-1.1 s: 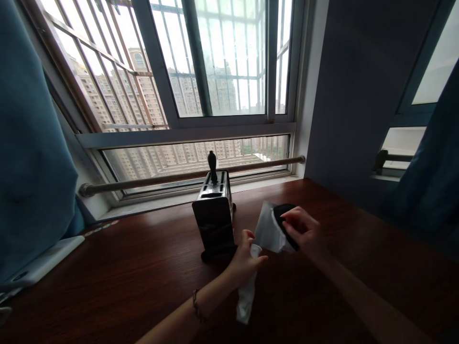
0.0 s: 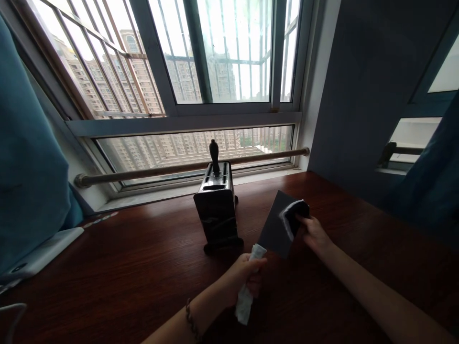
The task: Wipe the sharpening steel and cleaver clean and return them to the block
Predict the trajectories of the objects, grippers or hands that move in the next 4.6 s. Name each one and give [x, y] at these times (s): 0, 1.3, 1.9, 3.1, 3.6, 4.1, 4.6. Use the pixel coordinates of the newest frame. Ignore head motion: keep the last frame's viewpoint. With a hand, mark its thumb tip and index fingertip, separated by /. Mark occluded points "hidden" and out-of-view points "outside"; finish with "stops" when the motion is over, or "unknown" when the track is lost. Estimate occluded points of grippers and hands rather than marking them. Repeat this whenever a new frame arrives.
steel cleaver: [273, 232] [267, 237] [281, 218] [276, 244] [271, 243] [281, 215] [273, 233]
black and white cleaning cloth: [295, 216] [279, 219] [267, 235] [289, 212] [278, 227] [275, 239] [306, 217]
white paper tissue: [248, 286] [247, 292] [242, 296] [242, 293] stops
right hand: [295, 214]/[297, 211] [280, 235]/[271, 221] [276, 247]/[264, 235] [294, 219]/[289, 210] [289, 238]/[282, 229] [286, 262]/[272, 259] [301, 216]/[302, 209]

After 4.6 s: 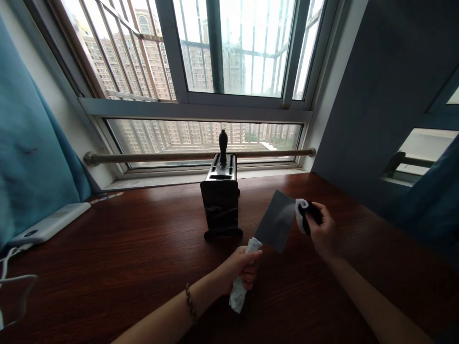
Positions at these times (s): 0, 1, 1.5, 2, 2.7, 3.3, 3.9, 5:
steel cleaver: [273, 226] [274, 240] [276, 214] [273, 221] [267, 227] [270, 231] [275, 236] [272, 241]
black and white cleaning cloth: [307, 215] [287, 212] [305, 213] [318, 214] [286, 222] [304, 215] [300, 219] [302, 225]
white paper tissue: [242, 278] [244, 283] [252, 246] [248, 247] [249, 249] [251, 250] [245, 253] [247, 255]
left hand: [264, 250]/[253, 259] [270, 261]/[257, 265] [256, 250]/[253, 254] [239, 251]/[244, 248] [242, 252]/[245, 249] [240, 251]/[245, 251] [242, 252]/[247, 256] [245, 254]/[248, 258]
right hand: [302, 214]/[304, 207] [284, 225]/[277, 212] [310, 203]/[306, 205] [338, 202]/[322, 198] [283, 233]/[279, 225] [300, 228]/[298, 218] [301, 214]/[299, 210] [284, 231]/[275, 221]

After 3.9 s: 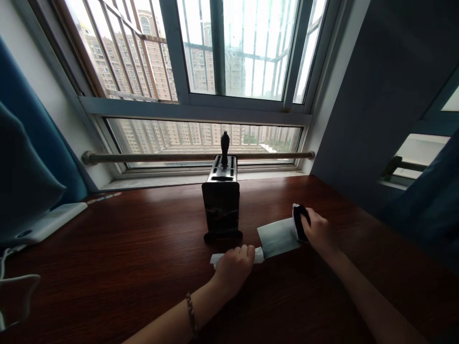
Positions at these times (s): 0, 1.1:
right hand: [301, 217]/[299, 212] [284, 233]/[275, 223]

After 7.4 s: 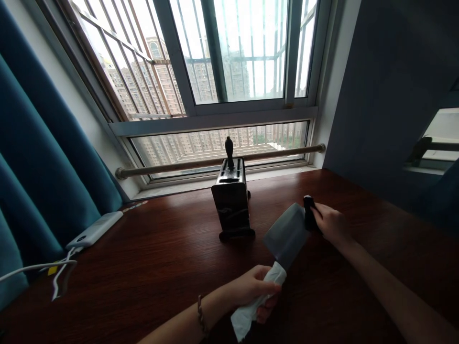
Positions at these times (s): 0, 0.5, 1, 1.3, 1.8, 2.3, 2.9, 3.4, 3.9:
steel cleaver: [286, 239] [279, 251] [284, 240] [278, 233] [280, 240] [276, 243] [280, 228] [281, 242] [291, 222]
black and white cleaning cloth: [310, 213] [286, 230] [330, 210] [285, 236] [304, 217] [301, 220] [277, 255] [295, 217] [282, 243]
left hand: [283, 294]/[277, 287] [280, 293]/[276, 289] [280, 293]/[275, 291] [279, 292]/[276, 288] [283, 295]/[276, 290] [280, 291]/[275, 287] [279, 284]/[276, 287] [283, 291]/[276, 286] [282, 294]/[278, 288]
right hand: [313, 208]/[310, 207] [283, 246]/[271, 239] [332, 206]/[330, 210] [280, 253]/[269, 244] [307, 217]/[303, 208] [292, 231]/[283, 221] [283, 267]/[270, 253] [294, 225]/[288, 219] [281, 262]/[266, 253]

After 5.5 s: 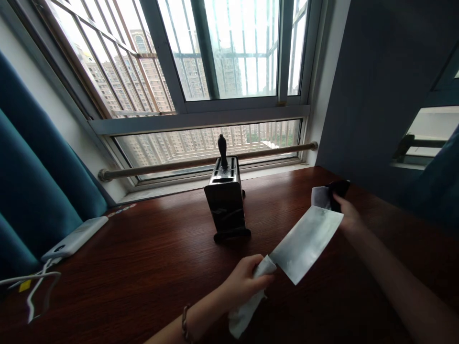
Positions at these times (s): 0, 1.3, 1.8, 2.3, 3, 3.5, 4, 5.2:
steel cleaver: [303, 247] [280, 243] [284, 243] [284, 241] [295, 228] [281, 247] hidden [266, 224]
black and white cleaning cloth: hidden [285, 224] [298, 208] [337, 203] [274, 238] [289, 220] [321, 203] [295, 212]
white paper tissue: [250, 300] [251, 294] [252, 296] [252, 297] [251, 298] [251, 297] hidden [239, 279]
left hand: [274, 278]/[269, 277] [261, 264]/[257, 266] stops

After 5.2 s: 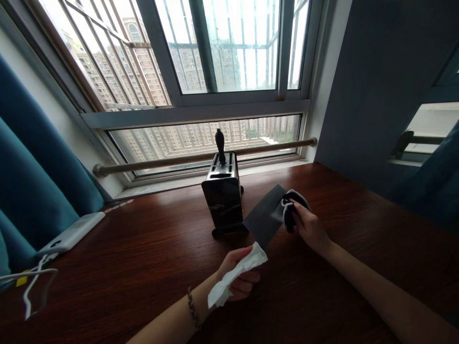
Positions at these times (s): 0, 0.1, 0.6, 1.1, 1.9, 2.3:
steel cleaver: [264, 220] [262, 222] [263, 225] [272, 230] [283, 237] [295, 226]
black and white cleaning cloth: [293, 208] [284, 213] [284, 213] [293, 209] [310, 211] [321, 204]
white paper tissue: [237, 273] [236, 273] [239, 277] [241, 284] [245, 298] [255, 287]
left hand: [254, 247]/[255, 267] [254, 247]/[255, 266] [255, 250]/[262, 269] [257, 257]/[260, 277] [263, 268]/[268, 294] [253, 253]/[282, 267]
right hand: [293, 216]/[286, 205] [287, 225]/[276, 213] [285, 228]/[273, 217] [298, 208]/[291, 194] [312, 199]/[307, 204] [323, 194]/[318, 199]

